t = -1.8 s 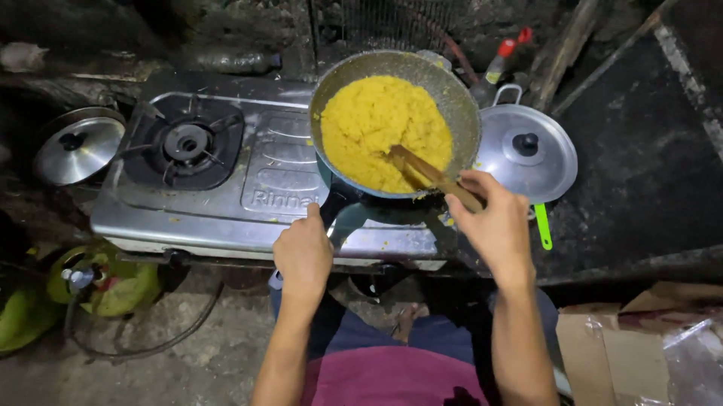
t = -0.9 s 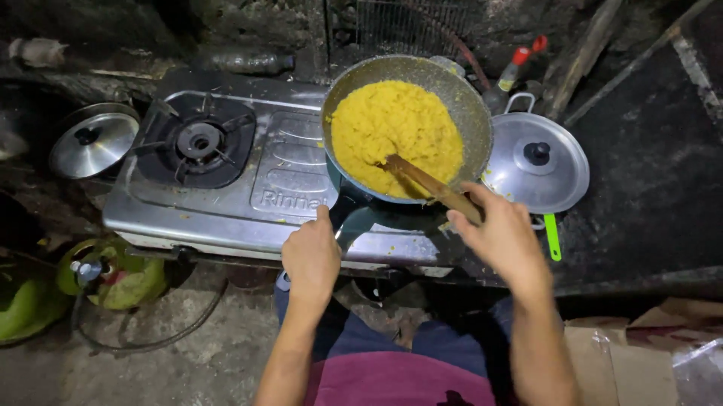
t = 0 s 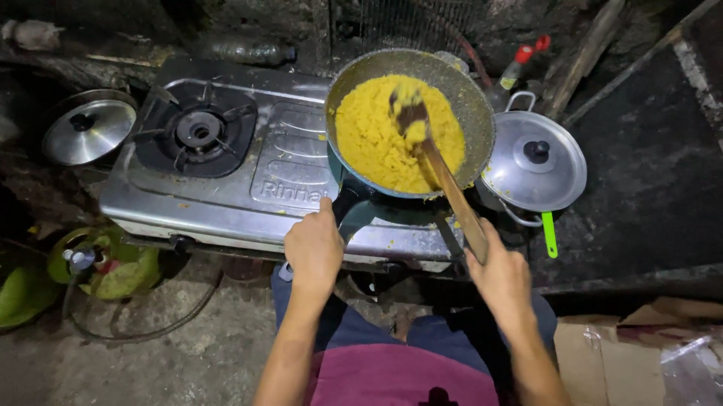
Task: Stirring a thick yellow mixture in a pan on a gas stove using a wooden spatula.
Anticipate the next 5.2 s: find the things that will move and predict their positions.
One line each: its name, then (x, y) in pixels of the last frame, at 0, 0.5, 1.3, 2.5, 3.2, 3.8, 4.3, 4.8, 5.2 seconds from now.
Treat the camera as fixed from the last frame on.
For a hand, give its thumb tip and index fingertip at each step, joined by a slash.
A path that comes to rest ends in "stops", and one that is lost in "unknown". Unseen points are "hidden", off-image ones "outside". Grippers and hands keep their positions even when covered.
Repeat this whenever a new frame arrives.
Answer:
wooden spatula: (444, 178) (454, 177) (462, 168) (454, 91) (547, 111) (528, 132) (503, 143) (500, 147) (488, 169)
right hand: (469, 259)/(483, 225) (502, 266)/(505, 224) (523, 257)/(525, 208) (577, 57)/(571, 24) (640, 141)/(637, 129) (600, 161)/(578, 160) (558, 167)/(565, 160) (564, 169)/(566, 160) (558, 189)/(558, 180)

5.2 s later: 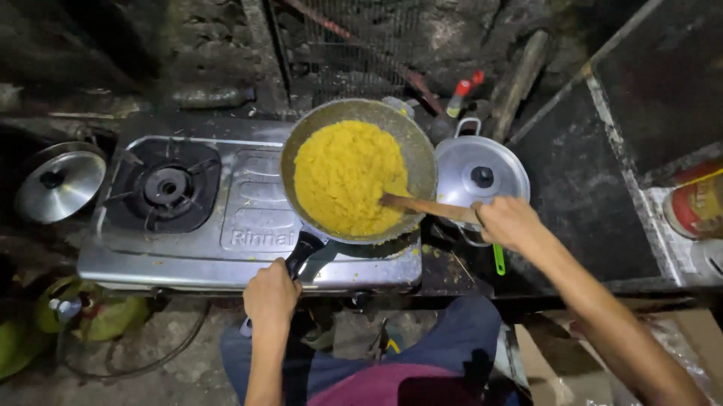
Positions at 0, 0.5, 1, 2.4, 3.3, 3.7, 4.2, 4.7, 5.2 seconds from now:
wooden spatula: (432, 208) (412, 220) (409, 216) (399, 219) (406, 210) (429, 219) (404, 225) (371, 228) (366, 215)
right hand: (491, 224)/(492, 214) (458, 250)/(458, 240) (450, 251)/(453, 242) (429, 270)/(432, 257) (417, 270)/(417, 279) (502, 277)/(513, 268) (466, 249)/(478, 244) (402, 265)/(410, 257) (393, 262)/(393, 265)

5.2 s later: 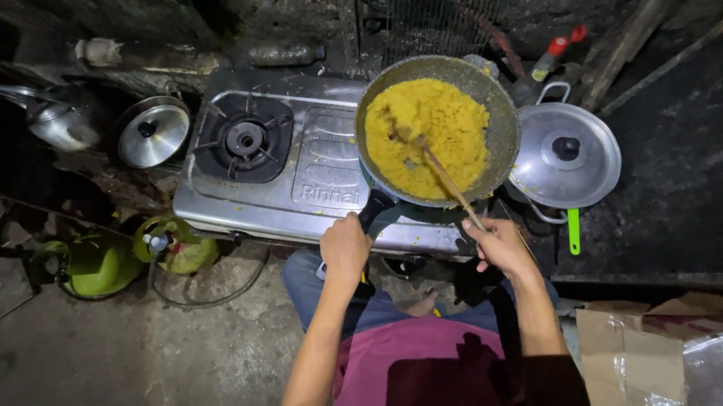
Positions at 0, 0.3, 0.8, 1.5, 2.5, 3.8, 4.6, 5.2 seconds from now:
wooden spatula: (443, 176) (451, 174) (479, 185) (442, 188) (459, 191) (436, 189) (447, 187) (562, 160)
right hand: (467, 227)/(465, 231) (465, 231)/(441, 231) (479, 257)/(468, 267) (470, 236)/(479, 225) (474, 244)/(449, 236) (482, 238)/(479, 219) (454, 254)/(431, 240) (641, 220)/(649, 189)

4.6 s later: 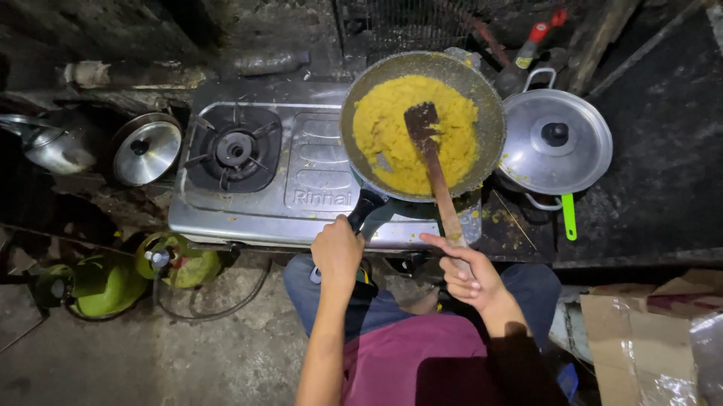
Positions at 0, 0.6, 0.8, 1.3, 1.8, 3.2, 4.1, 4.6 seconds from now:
wooden spatula: (437, 180) (548, 143) (526, 156) (494, 144) (509, 134) (464, 182) (467, 159) (462, 180)
right hand: (450, 246)/(426, 234) (632, 197)/(637, 165) (588, 168)/(593, 141) (548, 182)/(537, 156) (584, 155)/(588, 144) (493, 218)/(489, 193) (494, 228)/(496, 211) (526, 237)/(514, 202)

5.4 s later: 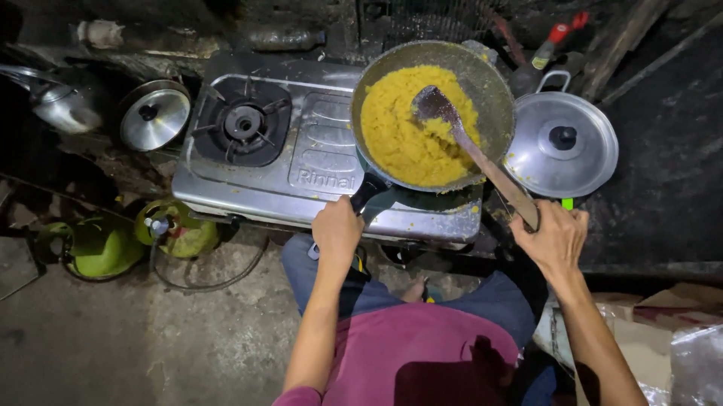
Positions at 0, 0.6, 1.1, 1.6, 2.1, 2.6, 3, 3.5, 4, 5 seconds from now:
wooden spatula: (479, 158) (493, 157) (495, 150) (511, 133) (487, 137) (482, 153) (480, 160) (477, 164) (478, 152) (481, 145)
right hand: (522, 217)/(536, 212) (541, 222)/(545, 193) (541, 217)/(548, 186) (569, 201)/(575, 166) (522, 217)/(537, 182) (517, 231)/(523, 203) (527, 232)/(530, 196) (532, 232)/(536, 192) (535, 220)/(542, 184) (534, 209)/(537, 178)

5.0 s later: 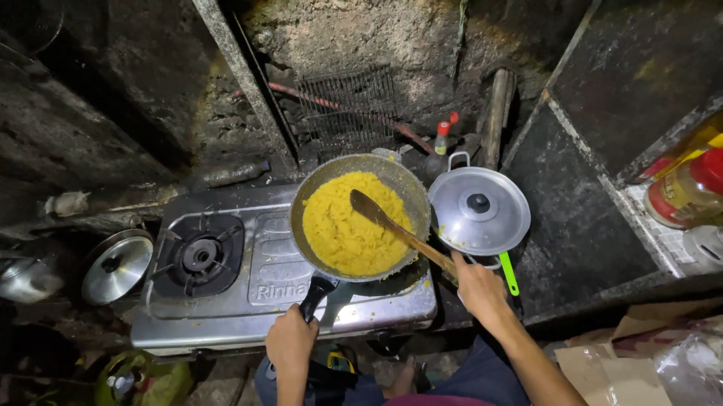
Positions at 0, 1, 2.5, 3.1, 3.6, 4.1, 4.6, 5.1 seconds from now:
wooden spatula: (407, 236) (407, 234) (391, 235) (425, 227) (412, 245) (394, 268) (403, 232) (385, 255)
right hand: (467, 281)/(460, 253) (468, 280)/(459, 257) (444, 275)/(440, 265) (483, 282)/(483, 265) (463, 291)/(456, 274) (443, 311)/(437, 295) (446, 291)/(445, 264) (448, 301)/(437, 277)

